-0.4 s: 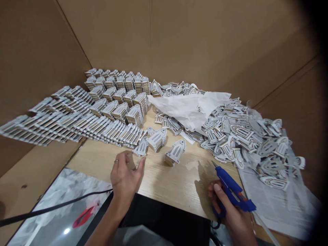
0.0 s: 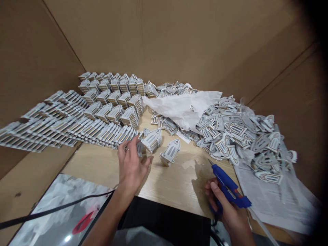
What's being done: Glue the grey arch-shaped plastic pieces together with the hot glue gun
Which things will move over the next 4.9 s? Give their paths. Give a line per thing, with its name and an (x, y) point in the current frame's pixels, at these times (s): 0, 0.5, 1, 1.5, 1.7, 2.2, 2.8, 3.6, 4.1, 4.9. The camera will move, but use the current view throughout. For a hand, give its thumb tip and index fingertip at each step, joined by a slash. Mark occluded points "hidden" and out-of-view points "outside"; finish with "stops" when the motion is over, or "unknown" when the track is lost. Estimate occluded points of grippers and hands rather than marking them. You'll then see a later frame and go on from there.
stack of grey arch pieces: (152, 140) (152, 141) (151, 136) (149, 129) (148, 128) (149, 125) hidden hidden hidden hidden
left hand: (149, 155)/(140, 137) (148, 152)/(147, 134) (151, 148)/(146, 139) (152, 142)/(144, 139) (151, 140)/(144, 137) (149, 139)/(140, 126) (157, 165)/(161, 149) (169, 159)/(164, 150) (172, 158)/(166, 156) (172, 159)/(166, 161)

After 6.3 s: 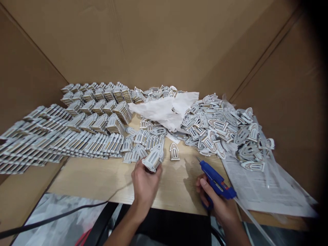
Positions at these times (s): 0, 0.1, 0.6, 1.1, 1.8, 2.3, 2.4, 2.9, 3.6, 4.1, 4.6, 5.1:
stack of grey arch pieces: (153, 159) (151, 158) (144, 157) (135, 151) (133, 128) (132, 121) (131, 121) (131, 117) stops
left hand: (158, 163)/(154, 161) (156, 163)/(152, 161) (152, 162)/(145, 160) (145, 157)/(138, 156) (142, 137)/(136, 136) (140, 129)/(135, 127) (140, 129)/(134, 127) (138, 126)/(133, 125) (143, 131)/(133, 124) (177, 153)/(171, 145) (174, 152)/(173, 148) (170, 146)/(171, 140)

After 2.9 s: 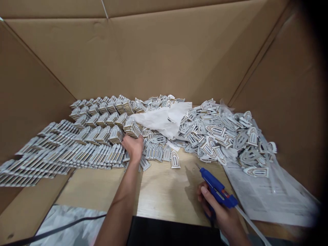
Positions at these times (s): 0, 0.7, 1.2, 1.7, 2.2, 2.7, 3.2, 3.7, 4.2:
left hand: (139, 136)/(135, 134) (144, 140)/(135, 134) (178, 161)/(172, 153) (175, 160)/(174, 156) (170, 154)/(171, 147) (162, 149)/(166, 141) (146, 141)/(143, 136) (161, 151)/(155, 141) (155, 158)/(151, 144)

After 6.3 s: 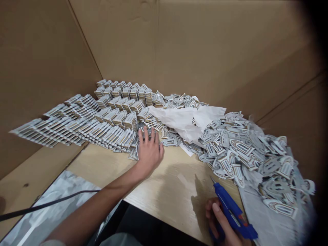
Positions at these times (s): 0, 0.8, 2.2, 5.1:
left hand: (162, 143)/(157, 132) (165, 142)/(160, 127) (158, 138)/(154, 122) (150, 124)/(152, 117)

